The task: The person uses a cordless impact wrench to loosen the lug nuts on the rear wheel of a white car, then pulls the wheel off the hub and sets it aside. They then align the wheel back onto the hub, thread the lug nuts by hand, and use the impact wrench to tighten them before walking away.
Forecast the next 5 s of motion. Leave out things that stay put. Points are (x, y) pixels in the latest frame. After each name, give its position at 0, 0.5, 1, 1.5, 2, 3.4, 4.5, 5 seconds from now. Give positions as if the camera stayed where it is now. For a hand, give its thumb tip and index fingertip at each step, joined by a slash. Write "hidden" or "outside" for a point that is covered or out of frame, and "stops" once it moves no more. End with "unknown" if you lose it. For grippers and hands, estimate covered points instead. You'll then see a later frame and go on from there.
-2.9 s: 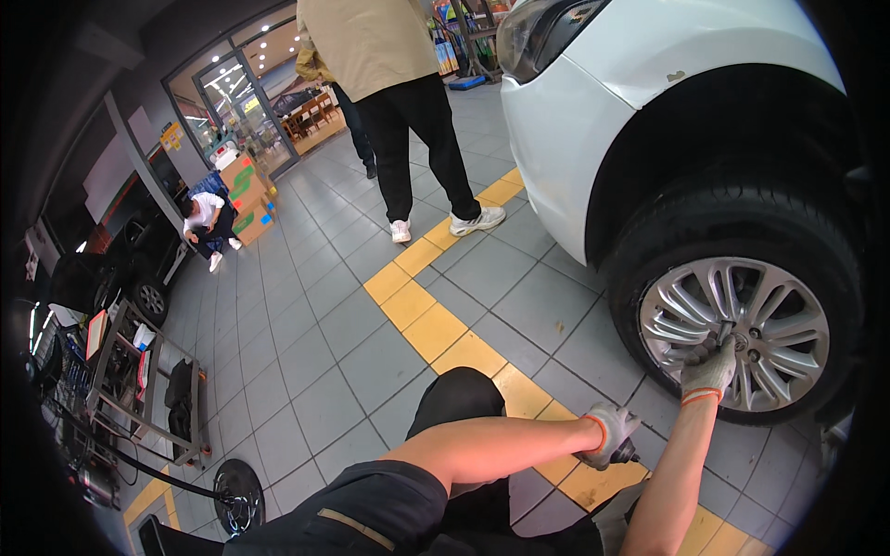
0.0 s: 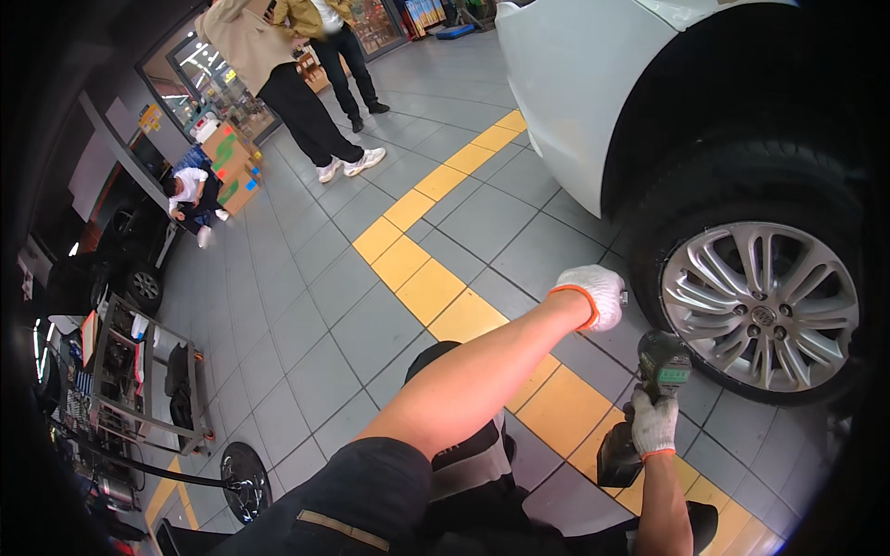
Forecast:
green and black cordless impact wrench: (656, 382) (687, 366) (665, 381) (731, 415) (747, 386) (747, 357) (696, 368) (696, 355)
steel wrench socket: (622, 296) (631, 303) (680, 324) (724, 343) (775, 303) (772, 291) (727, 297) (729, 295)
left hand: (608, 308)/(609, 307) (625, 312)/(636, 304) (610, 372)/(612, 353) (747, 319)/(746, 327) (777, 315)/(778, 334) (778, 293)/(778, 311) (729, 310)/(729, 327) (733, 300)/(730, 316)
right hand: (637, 394)/(643, 383) (666, 390)/(669, 372) (650, 409)/(655, 389) (685, 422)/(696, 405) (717, 386)/(729, 369) (722, 350)/(738, 343) (695, 369)/(696, 352) (703, 356)/(703, 340)

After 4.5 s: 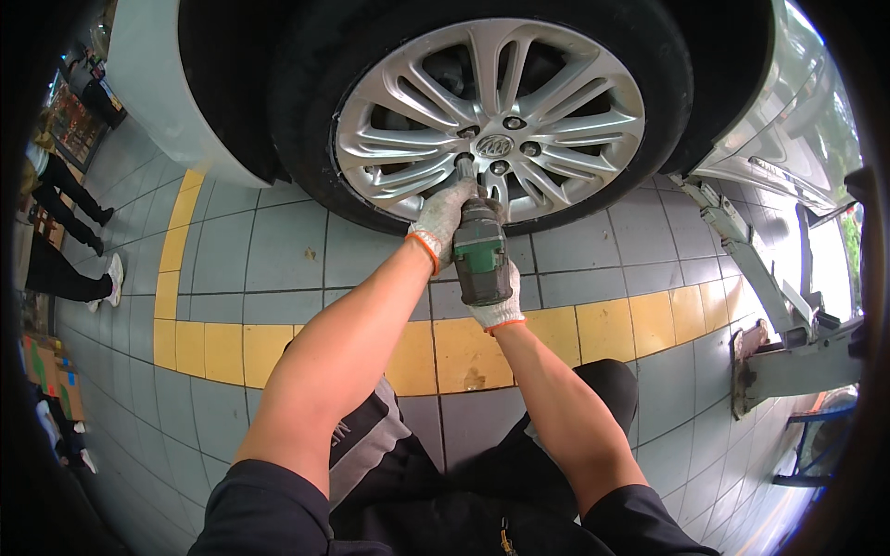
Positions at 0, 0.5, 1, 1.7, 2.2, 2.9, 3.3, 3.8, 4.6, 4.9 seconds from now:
green and black cordless impact wrench: (481, 253) (471, 242) (464, 235) (475, 233) (460, 212) (528, 250) (541, 236) (542, 226) (525, 257) (509, 256)
steel wrench socket: (464, 167) (466, 164) (461, 158) (466, 137) (466, 134) (528, 165) (527, 150) (529, 150) (501, 184) (498, 170)
left hand: (472, 179)/(485, 194) (471, 166)/(479, 183) (468, 154)/(476, 174) (476, 148)/(485, 164) (466, 126)/(478, 147) (536, 173)/(544, 189) (536, 161)/(547, 177) (535, 153)/(548, 171) (511, 188)/(524, 202) (510, 188)/(514, 200)
right hand: (484, 252)/(472, 237) (482, 236)/(470, 222) (480, 228)/(472, 217) (505, 219)/(489, 210) (490, 202)/(476, 193) (538, 245)/(532, 226) (532, 236)/(525, 220) (516, 240)/(521, 224) (513, 268)/(508, 253) (507, 255)/(499, 241)

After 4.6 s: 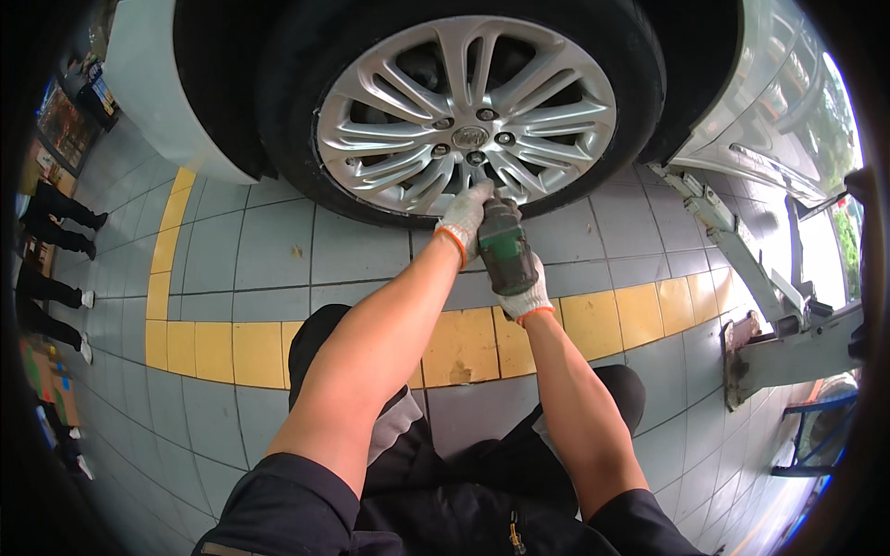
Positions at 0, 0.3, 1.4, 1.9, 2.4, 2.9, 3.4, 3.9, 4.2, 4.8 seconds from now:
green and black cordless impact wrench: (505, 247) (489, 247) (484, 230) (501, 211) (497, 197) (498, 198) (499, 197) (502, 198) (503, 198) (513, 231)
steel wrench socket: (480, 177) (477, 163) (475, 160) (490, 124) (487, 120) (487, 120) (486, 119) (487, 119) (487, 119) (496, 147)
left hand: (489, 180)/(502, 193) (488, 180)/(492, 192) (488, 161)/(492, 177) (490, 131)/(507, 147) (483, 116)/(501, 131) (482, 117)/(499, 131) (484, 117)/(500, 128) (485, 117)/(500, 129) (486, 117)/(501, 130) (503, 144)/(516, 165)
right hand: (494, 259)/(489, 244) (488, 246)/(479, 233) (495, 226)/(486, 215) (509, 212)/(497, 196) (469, 213)/(477, 190) (469, 215)/(474, 196) (469, 216)/(475, 193) (472, 217)/(479, 200) (472, 219)/(477, 209) (500, 233)/(493, 219)

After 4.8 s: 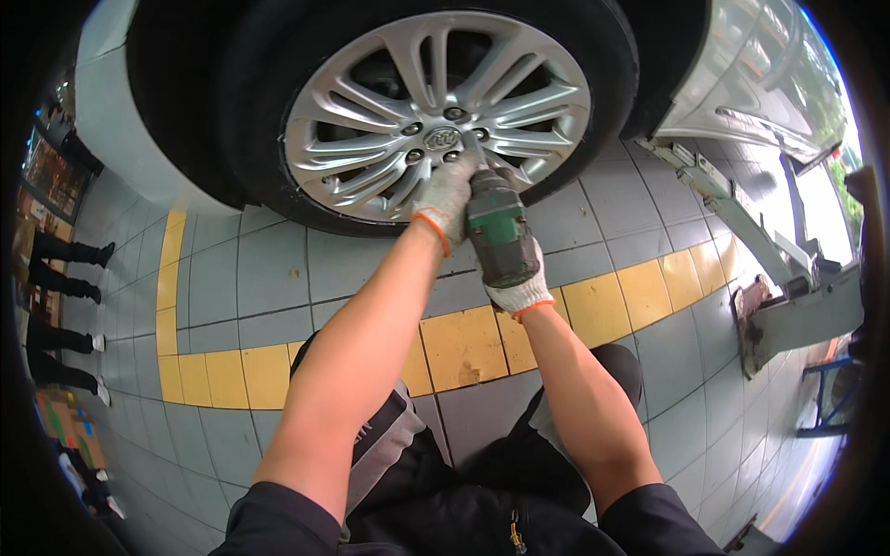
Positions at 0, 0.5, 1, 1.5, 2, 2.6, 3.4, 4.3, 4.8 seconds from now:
green and black cordless impact wrench: (499, 231) (516, 222) (511, 216) (517, 230) (520, 235) (486, 238) (484, 256) (433, 234) (439, 233)
steel wrench socket: (471, 147) (483, 142) (483, 142) (494, 144) (495, 147) (464, 165) (463, 174) (421, 160) (417, 143)
left hand: (477, 144)/(494, 164) (493, 146)/(496, 160) (489, 145)/(502, 157) (499, 155)/(505, 172) (503, 157)/(511, 170) (469, 166)/(475, 177) (476, 179)/(483, 196) (424, 154)/(435, 173) (420, 146)/(437, 166)
right hand: (488, 234)/(480, 221) (490, 242)/(490, 224) (488, 234)/(490, 217) (494, 244)/(495, 223) (487, 242)/(491, 218) (485, 242)/(474, 234) (495, 241)/(481, 230) (459, 219)/(444, 213) (463, 219)/(444, 209)

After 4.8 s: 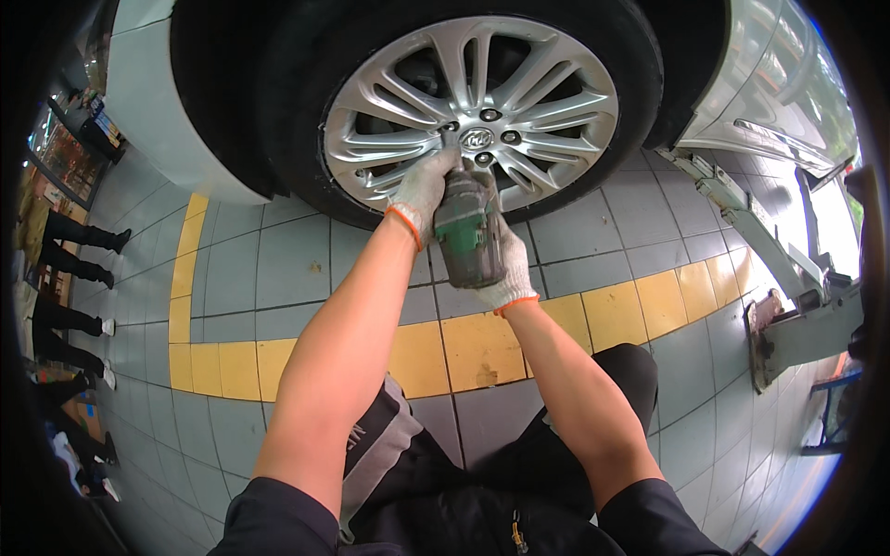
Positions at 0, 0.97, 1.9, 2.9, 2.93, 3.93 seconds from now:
green and black cordless impact wrench: (469, 231) (462, 228) (515, 199) (585, 221) (584, 220) (585, 287)
steel wrench socket: (451, 142) (459, 142) hidden hidden hidden (563, 190)
left hand: (454, 145)/(470, 165) (465, 140)/(478, 154) (505, 131)/(519, 146) (559, 147)/(560, 162) (559, 147)/(562, 161) (573, 203)/(579, 215)
right hand: (492, 219)/(474, 208) (494, 209)/(476, 204) (535, 202)/(520, 189) (554, 231)/(554, 218) (553, 231)/(554, 217) (550, 297)/(552, 266)

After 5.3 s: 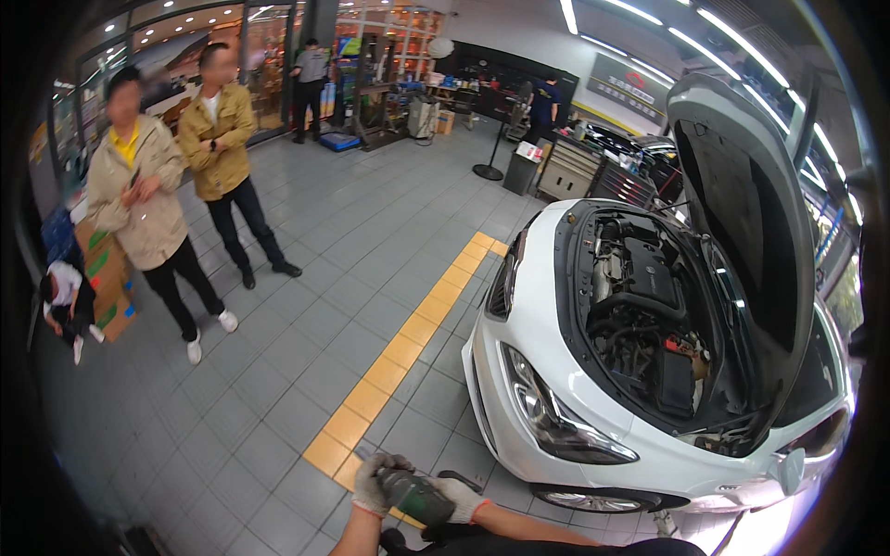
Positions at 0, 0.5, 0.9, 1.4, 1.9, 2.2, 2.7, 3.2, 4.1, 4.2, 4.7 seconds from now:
green and black cordless impact wrench: (414, 496) (356, 339) (390, 234) (452, 177) (498, 161) (539, 161) (587, 169) (627, 196) (655, 289) stops
steel wrench socket: (363, 453) (314, 303) (368, 207) (444, 153) (492, 144) (540, 149) (590, 159) (634, 194) (663, 292) stops
left hand: (379, 458)/(391, 465) (323, 305)/(332, 311) (373, 214)/(379, 218) (446, 159)/(448, 162) (493, 152)/(495, 153) (542, 152)/(543, 154) (590, 166)/(590, 168) (633, 197)/(632, 199) (663, 283)/(668, 286) (664, 294)/(670, 298) (664, 313)/(666, 318)
right hand: (423, 484)/(410, 485) (358, 323)/(349, 326) (392, 234)/(388, 232) (449, 181)/(449, 178) (499, 160)/(499, 161) (536, 163)/(541, 165) (587, 170)/(590, 173) (624, 192)/(627, 200) (654, 283)/(654, 289) stops

